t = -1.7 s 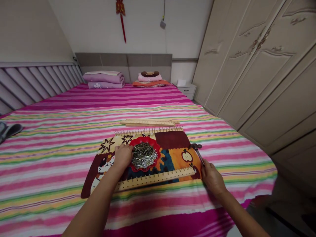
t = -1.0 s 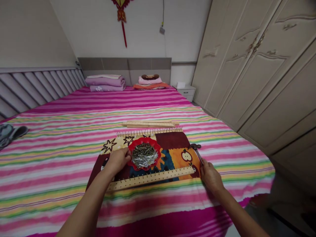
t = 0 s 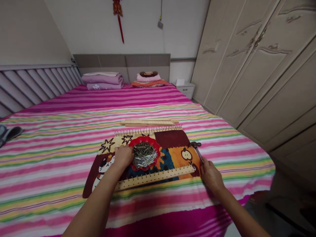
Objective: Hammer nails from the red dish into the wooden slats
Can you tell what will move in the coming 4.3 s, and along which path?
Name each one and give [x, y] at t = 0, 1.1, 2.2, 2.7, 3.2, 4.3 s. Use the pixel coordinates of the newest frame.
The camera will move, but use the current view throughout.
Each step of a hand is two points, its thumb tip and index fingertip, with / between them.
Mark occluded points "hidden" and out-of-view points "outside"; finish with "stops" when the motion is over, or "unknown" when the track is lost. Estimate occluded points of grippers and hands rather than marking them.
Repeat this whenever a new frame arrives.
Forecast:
claw hammer with black grip: [200, 157] [201, 159] [201, 158] [202, 159] [167, 181] [151, 215]
wooden slat with rows of holes: [155, 177] [155, 177] [155, 177] [155, 177] [155, 177] [147, 179]
left hand: [131, 152]/[131, 154] [111, 181]/[110, 179] [116, 181]/[114, 180] [114, 183]/[115, 182] [113, 185]/[115, 186] [109, 191]/[110, 182]
right hand: [203, 164]/[201, 158] [202, 164]/[201, 158] [202, 164]/[202, 158] [203, 165]/[201, 159] [163, 192]/[163, 178] [161, 235]/[153, 209]

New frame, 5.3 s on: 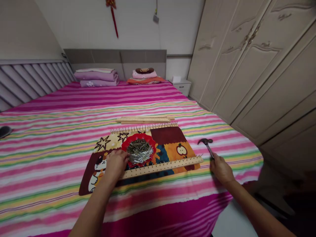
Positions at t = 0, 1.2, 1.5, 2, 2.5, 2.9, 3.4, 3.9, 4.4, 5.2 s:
claw hammer with black grip: [212, 153] [212, 154] [212, 154] [199, 161] [181, 171] [160, 183] [151, 185] [136, 189] [167, 182] [171, 188]
small steel nail: hidden [122, 162] [123, 164] [124, 170] hidden hidden hidden hidden hidden hidden
left hand: [127, 158]/[129, 157] [118, 163]/[117, 162] [119, 166]/[120, 167] [124, 171]/[123, 171] [125, 171]/[125, 171] [125, 172]/[126, 171] [126, 172]/[127, 171] [126, 173]/[127, 176] [120, 165]/[123, 161] [114, 164]/[112, 164]

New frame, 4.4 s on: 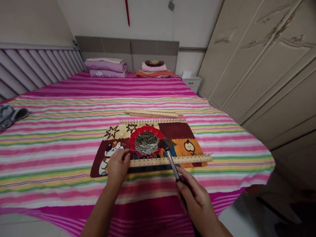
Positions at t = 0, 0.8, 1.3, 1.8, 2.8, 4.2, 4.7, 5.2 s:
claw hammer with black grip: [176, 174] [180, 180] [174, 181] [172, 183] [145, 180] [178, 185] [174, 187] [172, 188]
left hand: [129, 154]/[131, 151] [124, 152]/[122, 152] [127, 160]/[126, 160] [128, 160]/[127, 160] [128, 163]/[128, 164] [118, 155]/[117, 151] [122, 160]/[120, 157] [122, 159]/[120, 158]
right hand: [179, 181]/[173, 169] [182, 184]/[178, 174] [175, 187]/[171, 177] [173, 188]/[169, 178] [150, 190]/[142, 176] [182, 192]/[177, 178] [176, 194]/[171, 180] [174, 196]/[170, 182]

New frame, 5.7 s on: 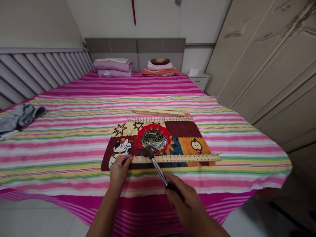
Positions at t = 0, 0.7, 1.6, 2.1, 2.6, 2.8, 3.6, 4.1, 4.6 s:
claw hammer with black grip: [163, 178] [144, 169] [235, 190] [222, 182] [216, 161] [217, 153] [219, 156] stops
wooden slat with rows of holes: [176, 159] [176, 159] [158, 157] [151, 157] [143, 158] stops
small steel nail: hidden hidden hidden hidden hidden hidden [157, 142] [156, 193] hidden
left hand: [132, 157]/[132, 157] [131, 157]/[132, 158] [125, 160]/[122, 154] unknown
right hand: [168, 189]/[161, 174] [149, 178]/[141, 163] [233, 188]/[230, 177] [222, 180]/[220, 171] [217, 160]/[214, 154] [216, 154]/[214, 150] [219, 155]/[217, 151] stops

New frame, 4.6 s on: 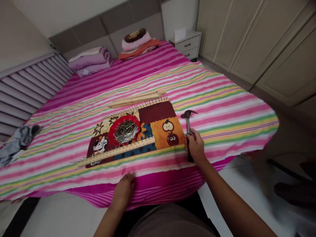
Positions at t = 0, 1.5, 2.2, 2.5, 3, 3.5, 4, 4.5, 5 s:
claw hammer with black grip: [189, 133] [189, 133] [166, 153] [173, 145] [184, 129] stops
left hand: [132, 183]/[135, 182] [152, 140]/[152, 140] [153, 141]/[154, 143] [153, 140]/[155, 141] [126, 136]/[128, 135] [126, 131]/[128, 133] [143, 141]/[142, 141] [147, 140]/[147, 140] [148, 140]/[148, 140]
right hand: [188, 134]/[188, 129] [188, 135]/[187, 130] [171, 164]/[164, 150] [175, 151]/[170, 139] [186, 135]/[183, 127] stops

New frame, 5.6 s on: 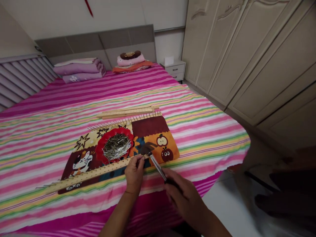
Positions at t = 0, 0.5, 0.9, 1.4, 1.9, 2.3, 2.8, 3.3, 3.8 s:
claw hammer with black grip: [162, 174] [157, 173] [177, 140] stops
small steel nail: hidden hidden hidden hidden [116, 147] [121, 157] [134, 163] [138, 157] [139, 157]
left hand: [143, 157]/[143, 157] [143, 158]/[143, 158] [143, 160]/[142, 158] [121, 148]/[122, 148] [115, 145]/[115, 147] [119, 157]/[116, 154] [136, 163]/[134, 161] [139, 157]/[137, 157] [140, 156]/[138, 157]
right hand: [167, 182]/[159, 169] [163, 182]/[155, 167] [178, 147]/[175, 139] stops

